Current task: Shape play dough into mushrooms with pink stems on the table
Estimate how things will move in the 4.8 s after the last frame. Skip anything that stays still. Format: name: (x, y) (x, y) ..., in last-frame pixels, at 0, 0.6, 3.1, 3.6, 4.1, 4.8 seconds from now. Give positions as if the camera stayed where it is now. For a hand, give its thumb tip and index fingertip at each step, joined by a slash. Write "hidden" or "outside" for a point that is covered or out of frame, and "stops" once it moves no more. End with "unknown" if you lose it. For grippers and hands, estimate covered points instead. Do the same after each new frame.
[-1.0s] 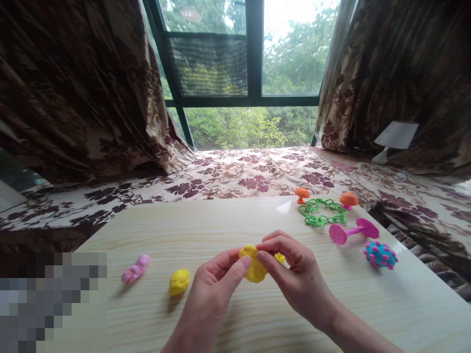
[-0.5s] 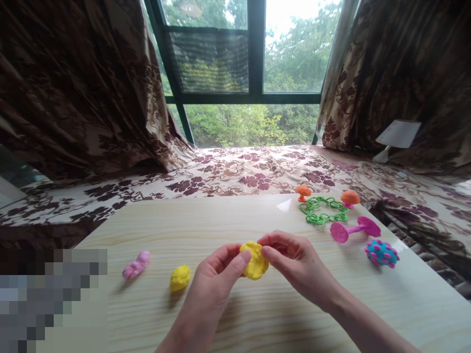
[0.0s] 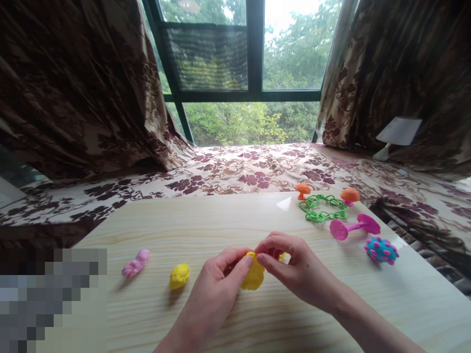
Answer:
flat yellow play dough disc: (252, 272) (258, 283) hidden hidden outside outside
left hand: (252, 257)/(258, 248) (260, 312)/(275, 289) unknown
right hand: (263, 255)/(258, 256) (309, 317)/(290, 308) outside outside outside outside

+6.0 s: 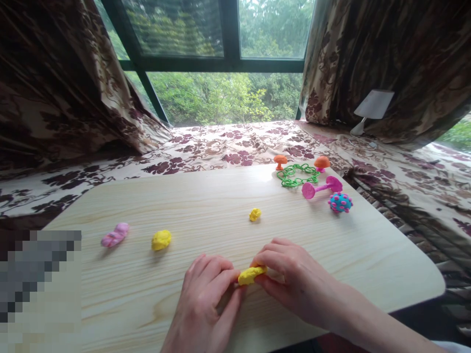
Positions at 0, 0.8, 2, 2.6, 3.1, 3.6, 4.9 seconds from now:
flat yellow play dough disc: (251, 276) (242, 274) (243, 277) (245, 273) (247, 275) (239, 277) (242, 275)
left hand: (238, 285)/(247, 277) (225, 289)/(233, 278) (227, 287)/(239, 273) (230, 289)/(237, 272) (230, 287)/(244, 272) (225, 293)/(232, 274) (224, 284)/(239, 271)
right hand: (263, 276)/(254, 277) (252, 278)/(244, 280) (257, 276)/(253, 281) (253, 277)/(247, 275) (254, 276)/(251, 277) (253, 277)/(244, 280) (254, 274)/(244, 274)

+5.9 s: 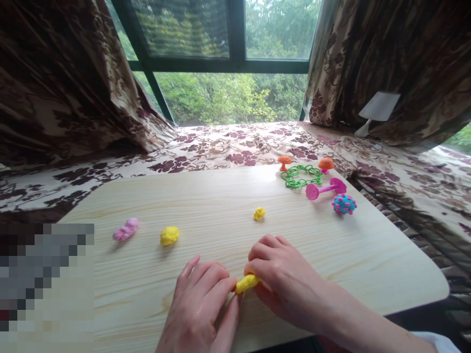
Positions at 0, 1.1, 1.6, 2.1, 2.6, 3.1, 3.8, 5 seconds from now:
flat yellow play dough disc: (247, 283) (243, 276) (248, 276) (243, 273) (247, 272) (241, 270) (243, 273) (245, 271)
right hand: (258, 285)/(254, 288) (257, 279)/(245, 276) (259, 277)/(252, 277) (257, 275)/(246, 273) (261, 274)/(251, 274) (254, 273)/(246, 273) (255, 275)/(248, 273) (260, 273)/(249, 265)

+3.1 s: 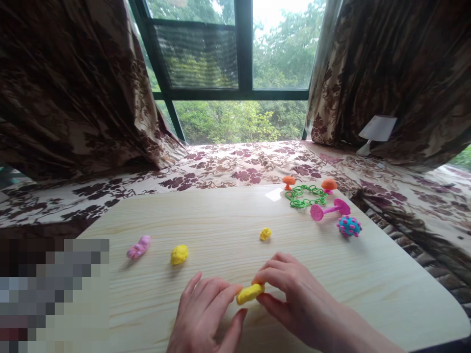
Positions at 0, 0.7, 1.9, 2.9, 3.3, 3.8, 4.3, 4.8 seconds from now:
left hand: (237, 308)/(245, 292) (237, 305)/(249, 296) (237, 305)/(247, 297) (239, 308)/(248, 300) (243, 306)/(251, 299) (238, 308)/(246, 305) (242, 303)/(254, 290) (239, 300)/(248, 291)
right hand: (262, 296)/(255, 296) (263, 299)/(257, 296) (269, 296)/(258, 288) (268, 301)/(257, 290) (272, 298)/(268, 298) (269, 303)/(260, 289) (269, 294)/(259, 292) (267, 289)/(261, 288)

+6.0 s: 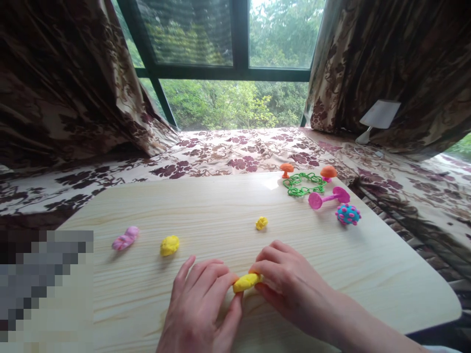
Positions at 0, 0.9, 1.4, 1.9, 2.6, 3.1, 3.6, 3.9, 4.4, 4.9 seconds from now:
flat yellow play dough disc: (247, 282) (253, 275) (243, 237) (241, 215) (240, 224) (241, 220) (243, 223) (245, 223) (239, 224) (241, 223)
left hand: (231, 294)/(242, 286) (240, 286)/(251, 269) (236, 239)/(241, 228) (231, 208)/(235, 222) (231, 215)/(240, 216) (234, 215)/(236, 220) (239, 218)/(244, 214) (242, 222)/(245, 219) (240, 222)/(246, 216) (240, 223)/(246, 213)
right hand: (261, 283)/(254, 286) (267, 277)/(262, 283) (251, 237)/(240, 235) (246, 201)/(236, 214) (243, 214)/(239, 214) (247, 208)/(240, 214) (247, 213)/(244, 219) (251, 209)/(245, 219) (246, 216)/(239, 218) (247, 216)/(244, 218)

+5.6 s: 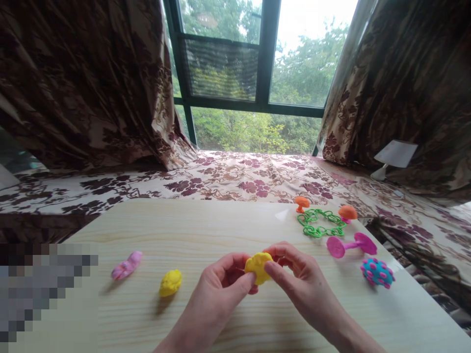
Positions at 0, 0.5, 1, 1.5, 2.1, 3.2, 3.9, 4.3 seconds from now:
flat yellow play dough disc: (258, 268) (261, 273) (261, 275) (257, 273) (260, 277) (258, 277) (247, 268) (236, 272)
left hand: (259, 271)/(262, 260) (260, 274)/(269, 260) (261, 276)/(268, 263) (259, 269)/(265, 262) (258, 267)/(265, 267) (257, 265)/(264, 264) (245, 259)/(244, 256) (237, 260)/(242, 251)
right hand: (268, 263)/(264, 261) (270, 265)/(266, 271) (267, 268)/(262, 266) (270, 262)/(264, 262) (273, 255)/(264, 273) (270, 258)/(263, 274) (283, 246)/(276, 252) (276, 269)/(273, 266)

